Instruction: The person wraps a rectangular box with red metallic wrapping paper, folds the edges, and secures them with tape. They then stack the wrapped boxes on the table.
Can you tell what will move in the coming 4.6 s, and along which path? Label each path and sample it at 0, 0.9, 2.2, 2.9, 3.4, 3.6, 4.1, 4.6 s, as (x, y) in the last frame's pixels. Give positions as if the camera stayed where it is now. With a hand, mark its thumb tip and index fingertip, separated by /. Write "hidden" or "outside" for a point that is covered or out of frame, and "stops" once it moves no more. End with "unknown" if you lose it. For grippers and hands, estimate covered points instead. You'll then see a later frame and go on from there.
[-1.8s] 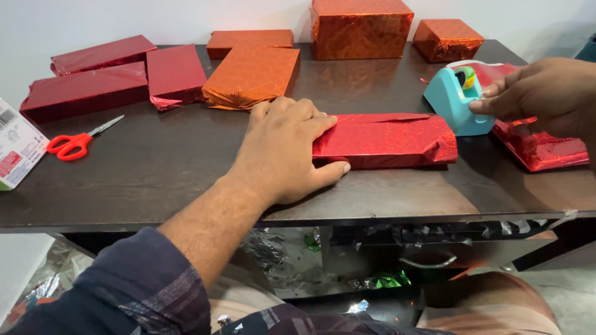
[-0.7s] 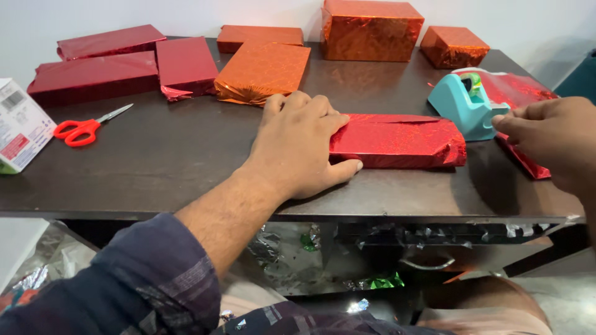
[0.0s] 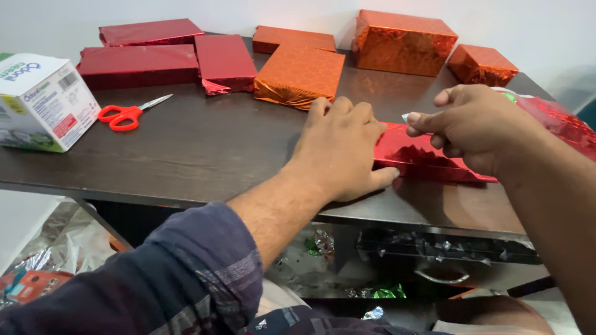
long box in red metallic wrapping paper: (405, 153) (416, 154) (406, 187) (468, 78) (445, 104) (442, 107) (434, 111) (446, 122)
left hand: (393, 178)/(374, 131) (396, 175)/(373, 136) (375, 147)/(355, 152) (510, 5)/(488, 23) (467, 47)/(464, 47) (469, 50)/(458, 41) (443, 59)/(404, 22) (493, 98)/(492, 51)
right hand: (414, 116)/(434, 108) (406, 124)/(409, 130) (443, 137)/(435, 160) (513, 70)/(514, 23) (495, 63)/(476, 56) (490, 64)/(476, 53) (497, 53)/(462, 55) (482, 51)/(466, 59)

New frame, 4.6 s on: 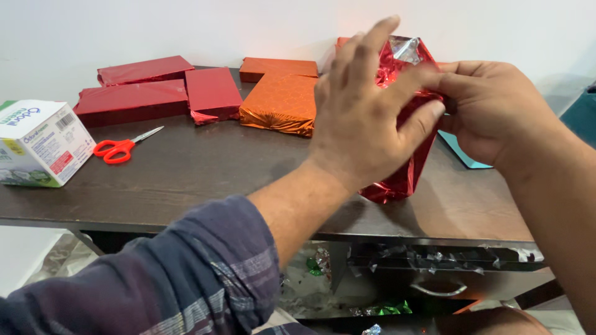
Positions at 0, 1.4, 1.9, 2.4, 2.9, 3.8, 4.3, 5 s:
long box in red metallic wrapping paper: (407, 135) (411, 152) (414, 156) (414, 161) (432, 203) (430, 260) (434, 228) (421, 239)
left hand: (437, 112)/(428, 73) (443, 61)/(432, 98) (451, 97)/(418, 97) (439, 79)/(426, 84) (390, 108)/(389, 114) (386, 180)/(390, 177) (352, 99)/(367, 139) (410, 148)/(401, 145)
right hand: (434, 70)/(423, 78) (449, 75)/(437, 84) (452, 75)/(438, 81) (464, 65)/(429, 84) (429, 140)/(408, 149) (408, 202)/(397, 176) (434, 169)/(425, 159) (419, 186)/(408, 170)

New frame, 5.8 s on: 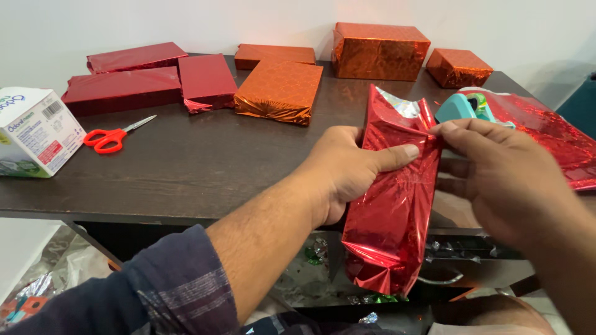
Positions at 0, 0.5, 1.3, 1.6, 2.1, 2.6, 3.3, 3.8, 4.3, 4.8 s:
long box in red metallic wrapping paper: (393, 195) (396, 192) (392, 197) (400, 204) (400, 253) (398, 249) (399, 216) (386, 216) (377, 220) (376, 218)
left hand: (415, 149)/(410, 149) (428, 158)/(414, 146) (452, 159)/(419, 149) (450, 110)/(437, 140) (406, 175)/(410, 168) (398, 166)/(405, 160) (436, 161)/(428, 163) (439, 181)/(391, 144) (426, 189)/(381, 151) (432, 192)/(410, 175)
right hand: (455, 127)/(438, 135) (450, 123)/(447, 118) (449, 130)/(444, 115) (447, 137)/(436, 119) (420, 174)/(416, 162) (415, 162)/(404, 168) (443, 138)/(425, 135) (440, 150)/(440, 145) (429, 157)/(429, 157) (412, 147)/(413, 147)

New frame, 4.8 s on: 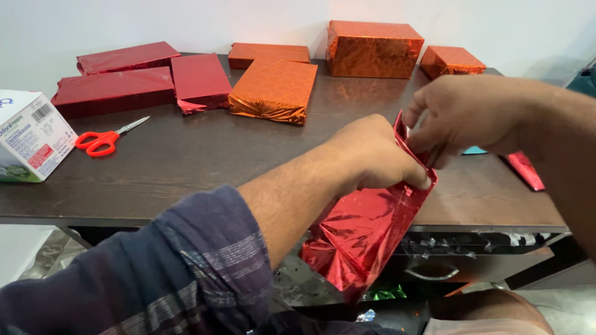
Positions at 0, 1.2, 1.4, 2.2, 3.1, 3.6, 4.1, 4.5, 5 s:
long box in red metallic wrapping paper: (371, 216) (379, 206) (381, 206) (378, 204) (411, 229) (389, 235) (395, 247) (389, 253) (395, 252)
left hand: (426, 188)/(404, 172) (433, 171)/(423, 136) (438, 167)/(431, 155) (439, 152)/(429, 146) (394, 138)/(388, 153) (336, 107)/(348, 138) (357, 173)/(354, 178) (344, 186)/(339, 186) (359, 181)/(360, 181)
right hand: (405, 143)/(407, 143) (423, 125)/(408, 141) (422, 127)/(413, 134) (426, 135)/(411, 133) (418, 164)/(391, 155) (405, 181)/(371, 166) (404, 194)/(372, 180) (394, 200)/(360, 183) (398, 196)/(368, 182)

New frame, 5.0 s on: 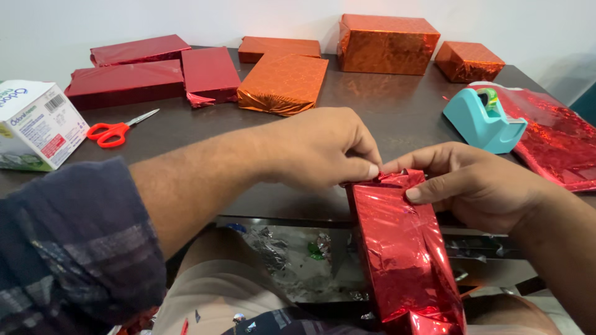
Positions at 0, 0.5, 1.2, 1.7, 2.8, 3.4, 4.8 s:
long box in red metallic wrapping paper: (405, 251) (404, 256) (417, 259) (416, 258) (395, 119) (398, 116) (400, 119)
left hand: (372, 178)/(372, 178) (357, 188)/(353, 184) (367, 194)/(362, 195) (364, 190)/(364, 192) (387, 83)/(402, 39) (376, 57)/(390, 49) (392, 67)/(393, 72)
right hand: (411, 195)/(379, 180) (409, 205)/(374, 185) (412, 203)/(379, 185) (405, 195)/(374, 183) (428, 95)/(420, 67) (417, 62)/(404, 58) (411, 65)/(402, 64)

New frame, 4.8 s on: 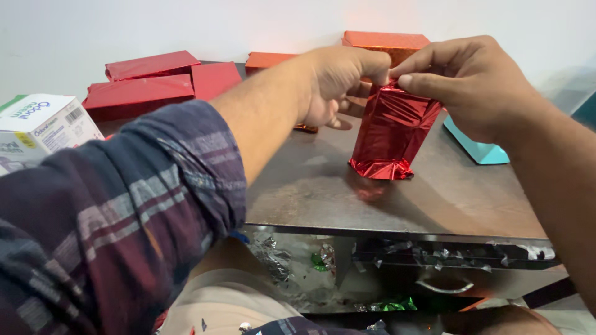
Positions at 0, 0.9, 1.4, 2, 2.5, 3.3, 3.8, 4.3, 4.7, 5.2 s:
long box in red metallic wrapping paper: (395, 128) (398, 130) (404, 128) (400, 135) (417, 121) (420, 114) (407, 105) (406, 103) (407, 102) (431, 110)
piece of clear tape: hidden hidden hidden hidden hidden hidden hidden (496, 129) (493, 149) (491, 71)
left hand: (386, 81)/(388, 85) (417, 83)/(417, 86) (413, 85)/(408, 86) (413, 64)/(401, 70) (448, 126)/(422, 73) (426, 144)/(457, 100) (409, 144)/(443, 104) (410, 133)/(440, 98) (411, 134)/(438, 93) (433, 143)/(449, 82)
right hand: (403, 78)/(395, 78) (422, 114)/(428, 96) (428, 106)/(424, 80) (407, 94)/(418, 74) (419, 132)/(441, 79) (513, 136)/(540, 122) (495, 130)/(496, 134) (497, 139)/(510, 149) (495, 150)/(493, 156) (511, 67)/(498, 75)

